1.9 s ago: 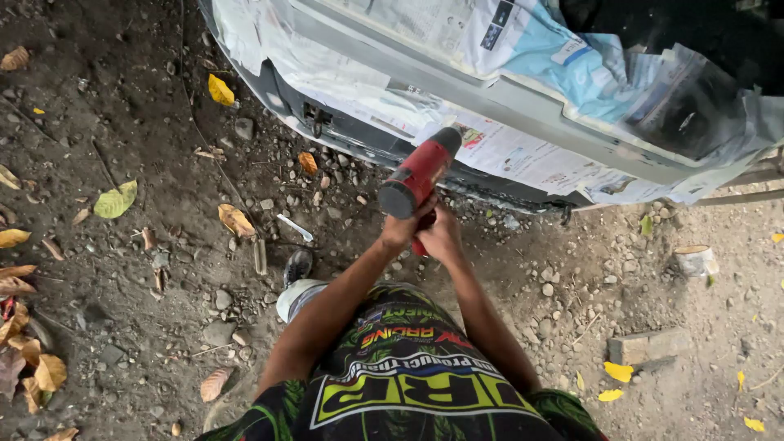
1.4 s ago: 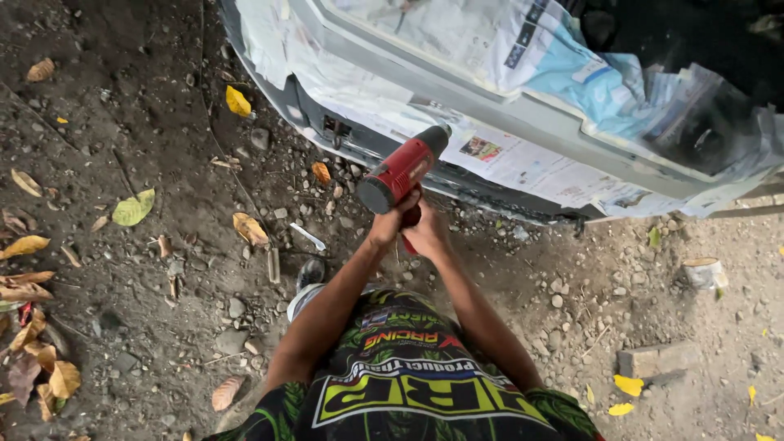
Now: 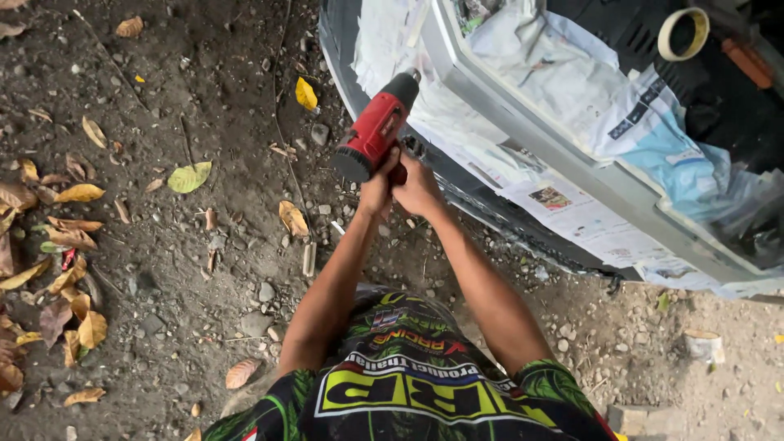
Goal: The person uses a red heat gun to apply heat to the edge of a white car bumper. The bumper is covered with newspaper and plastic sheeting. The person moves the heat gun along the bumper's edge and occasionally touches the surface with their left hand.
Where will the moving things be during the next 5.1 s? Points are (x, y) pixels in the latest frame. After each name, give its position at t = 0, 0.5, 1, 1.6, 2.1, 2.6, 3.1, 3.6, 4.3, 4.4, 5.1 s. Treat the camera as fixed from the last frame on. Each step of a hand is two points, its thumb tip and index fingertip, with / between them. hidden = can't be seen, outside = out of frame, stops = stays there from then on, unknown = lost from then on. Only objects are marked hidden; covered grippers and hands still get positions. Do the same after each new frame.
red heat gun: (377, 127) (375, 81) (393, 97) (465, 164) (446, 135) (465, 177) (527, 225) (582, 254) (532, 229) (531, 230) (591, 270)
left hand: (395, 154)/(394, 145) (396, 111)/(393, 106) (413, 131)/(411, 130) (470, 206)/(464, 192) (445, 186)/(441, 171) (457, 228)/(457, 215) (511, 269)/(511, 253) (559, 297)/(559, 279) (519, 278)/(518, 266) (523, 280)/(524, 266) (568, 310)/(568, 294)
right hand: (395, 178)/(391, 141) (394, 142)/(392, 109) (404, 165)/(403, 129) (447, 222)/(464, 187) (439, 198)/(439, 173) (449, 234)/(459, 210) (496, 275)/(499, 256) (540, 295)/(552, 280) (509, 286)/(514, 265) (506, 287)/(511, 266) (553, 305)/(566, 294)

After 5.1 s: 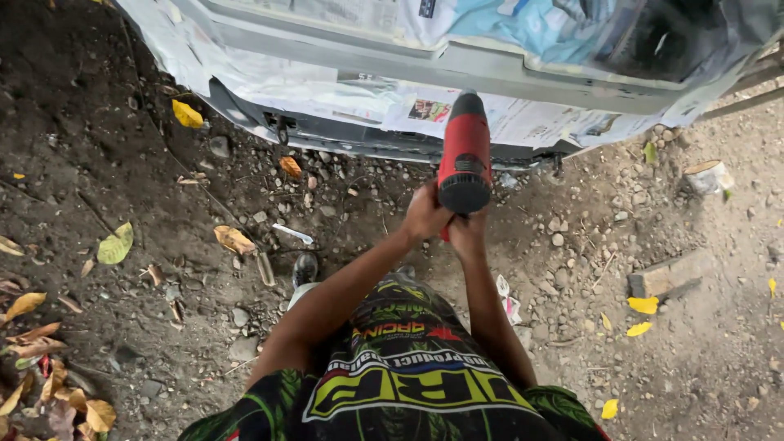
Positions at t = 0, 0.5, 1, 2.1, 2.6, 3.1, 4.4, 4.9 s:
red heat gun: (466, 151) (421, 151) (433, 158) (391, 149) (334, 135) (271, 117) (157, 63) (212, 84)
left hand: (456, 203)/(455, 186) (427, 200)/(420, 188) (440, 207)/(436, 195) (408, 191)/(408, 182) (358, 176)/(354, 165) (306, 150)/(305, 142) (207, 111)/(204, 103) (243, 130)/(241, 120)
right hand: (451, 205)/(455, 187) (427, 209)/(414, 195) (428, 207)/(431, 192) (396, 199)/(395, 173) (354, 184)/(347, 155) (297, 162)/(287, 127) (201, 118)/(176, 85) (240, 138)/(227, 97)

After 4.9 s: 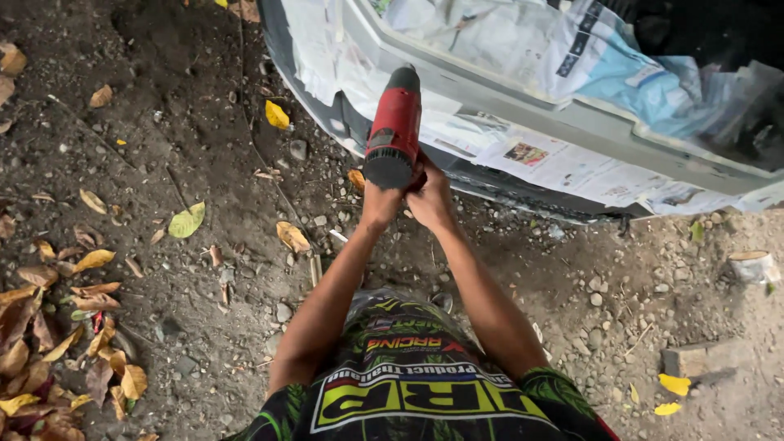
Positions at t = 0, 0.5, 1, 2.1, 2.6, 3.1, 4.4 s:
red heat gun: (396, 127) (472, 161) (554, 190) (447, 146) (367, 109) (337, 98) (436, 162)
left hand: (410, 172)/(406, 161) (477, 209)/(473, 197) (540, 236)/(543, 223) (455, 193)/(453, 181) (387, 158)/(382, 144) (364, 143)/(358, 132) (449, 206)/(441, 192)
right hand: (406, 179)/(408, 142) (470, 211)/(479, 181) (540, 239)/(545, 218) (450, 200)/(449, 177) (383, 161)/(380, 131) (356, 151)/(350, 111) (441, 208)/(448, 176)

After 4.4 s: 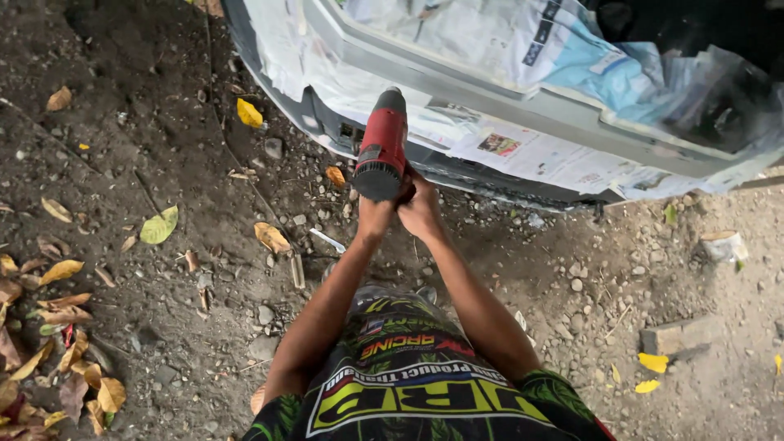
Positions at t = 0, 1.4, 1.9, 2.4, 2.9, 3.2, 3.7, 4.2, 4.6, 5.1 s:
red heat gun: (383, 143) (434, 162) (364, 148) (444, 169) (535, 186) (553, 186) (537, 187) (512, 199) (498, 203) (534, 212)
left hand: (401, 186)/(394, 173) (438, 206)/(439, 194) (376, 197)/(377, 185) (439, 232)/(443, 202) (528, 252)/(519, 214) (553, 255)/(533, 214) (387, 282)/(380, 269) (436, 172)/(453, 138) (343, 130)/(378, 94) (409, 145)/(428, 107)
right hand: (392, 189)/(396, 156) (432, 209)/(437, 187) (371, 194)/(374, 173) (423, 216)/(432, 206) (503, 222)/(509, 220) (520, 224)/(529, 220) (511, 223)/(516, 214) (478, 231)/(488, 218) (461, 234)/(472, 220) (493, 243)/(506, 228)

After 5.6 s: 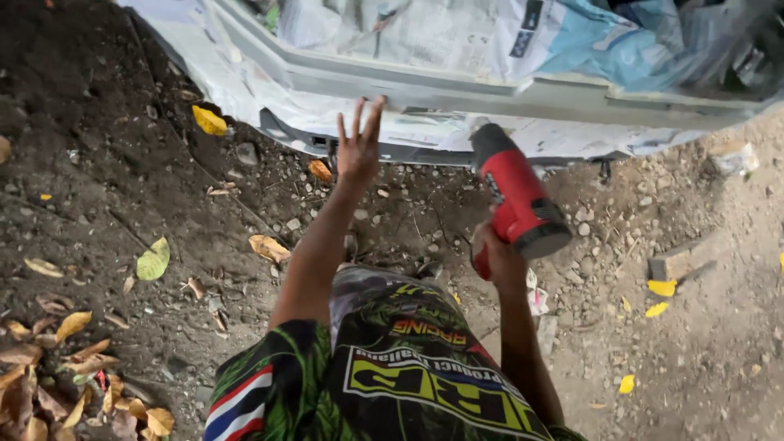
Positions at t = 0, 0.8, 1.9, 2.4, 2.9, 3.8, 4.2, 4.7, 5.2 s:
red heat gun: (514, 190) (473, 188) (449, 201) (392, 180) (293, 156) (260, 128) (421, 175) (575, 188) (624, 194)
left hand: (353, 147)/(381, 107) (353, 112)/(349, 95) (326, 108)/(327, 94) (277, 103)/(273, 81) (271, 146)/(282, 142) (287, 181)/(290, 180) (317, 106)/(275, 65) (457, 126)/(450, 81) (494, 130)/(492, 87)
right hand: (485, 224)/(495, 210) (448, 228)/(454, 228) (426, 235)/(431, 236) (383, 225)/(391, 206) (320, 203)/(308, 181) (282, 186)/(277, 153) (403, 218)/(414, 208) (547, 220)/(551, 205) (598, 225)/(598, 217)

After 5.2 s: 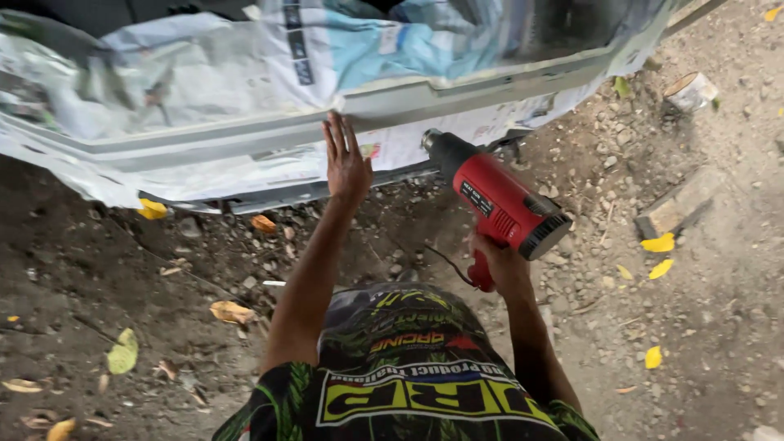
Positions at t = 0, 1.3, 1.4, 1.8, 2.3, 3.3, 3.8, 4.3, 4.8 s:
red heat gun: (495, 196) (571, 159) (557, 164) (573, 163) (592, 157) (624, 135) (656, 132) (649, 132) (663, 120)
left hand: (368, 156)/(341, 118) (421, 146)/(386, 114) (411, 148)/(372, 126) (438, 136)/(409, 112) (455, 128)/(435, 99) (470, 143)/(480, 98) (485, 130)/(504, 96) (451, 152)/(464, 110) (477, 133)/(493, 95)
right hand: (475, 237)/(476, 226) (560, 203)/(562, 198) (553, 207)/(553, 206) (565, 201)/(565, 199) (582, 201)/(581, 201) (600, 181)/(602, 173) (626, 178)/(629, 166) (624, 177)/(628, 163) (637, 162)/(642, 151)

